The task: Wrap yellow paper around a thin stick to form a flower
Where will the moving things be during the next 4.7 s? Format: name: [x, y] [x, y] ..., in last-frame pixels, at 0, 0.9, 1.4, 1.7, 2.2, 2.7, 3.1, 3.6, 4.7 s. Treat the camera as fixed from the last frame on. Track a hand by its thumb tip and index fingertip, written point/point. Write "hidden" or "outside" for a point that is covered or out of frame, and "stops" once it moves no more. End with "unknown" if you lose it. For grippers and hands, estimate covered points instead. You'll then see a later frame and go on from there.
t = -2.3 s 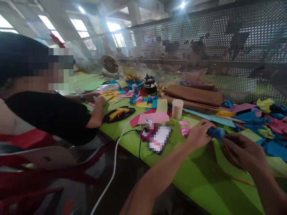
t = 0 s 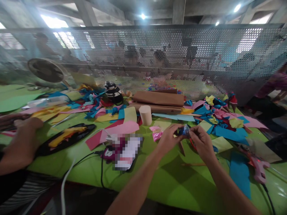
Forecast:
small clear bag with blue contents: [184, 130] [183, 133] [183, 134] [182, 135] [183, 135] [182, 135] [182, 137] [179, 135] [162, 126]
left hand: [185, 135]/[185, 128] [184, 133]/[184, 133] [182, 132]/[184, 134] [183, 132]/[184, 135] [182, 132]/[182, 137] [183, 133]/[181, 138] [184, 135]/[182, 135] [180, 128]/[180, 131] [188, 135]/[187, 133]
right hand: [190, 131]/[190, 133] [189, 132]/[190, 134] [188, 133]/[189, 130] [186, 134]/[186, 130] [186, 134]/[186, 130] [185, 135]/[183, 132] [185, 136]/[186, 133] [190, 132]/[189, 129] [189, 136]/[186, 131]

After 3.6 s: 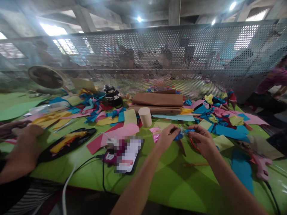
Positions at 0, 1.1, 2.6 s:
small clear bag with blue contents: [179, 135] [162, 127] [162, 127]
left hand: [180, 129]/[179, 132] [187, 135]/[187, 133] unknown
right hand: [190, 132]/[189, 129] [189, 136]/[186, 131] [136, 163]/[131, 165]

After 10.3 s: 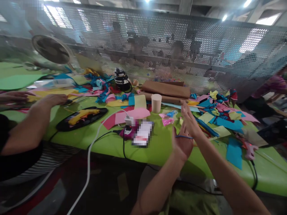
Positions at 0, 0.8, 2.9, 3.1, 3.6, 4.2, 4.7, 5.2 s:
thin blue string: [184, 137] hidden hidden hidden hidden [195, 124] stops
brown paper cone with yellow top: [182, 122] [182, 122] [199, 118] [199, 118] [199, 118] stops
left hand: [175, 125]/[188, 119] [184, 119]/[186, 118] [193, 122]/[193, 124] unknown

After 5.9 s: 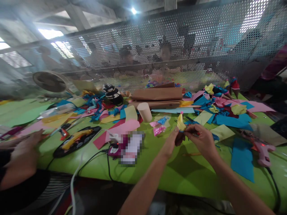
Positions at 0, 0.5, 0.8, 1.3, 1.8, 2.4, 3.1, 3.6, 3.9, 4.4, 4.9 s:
left hand: [179, 127]/[184, 134] [181, 129]/[182, 129] [180, 128]/[181, 131] [179, 128]/[181, 133] [178, 127]/[182, 134] [179, 129]/[178, 133] [181, 130]/[177, 135] [180, 129]/[177, 135] [180, 128]/[176, 137] [183, 133]/[182, 134] [181, 132]/[179, 139]

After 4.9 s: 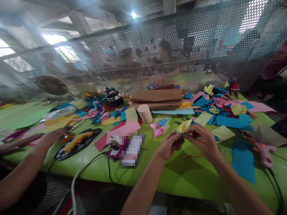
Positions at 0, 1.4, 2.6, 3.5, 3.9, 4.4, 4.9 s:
left hand: [181, 133]/[179, 140] [177, 129]/[182, 133] [175, 126]/[183, 133] [176, 127]/[185, 134] [175, 127]/[184, 136] stops

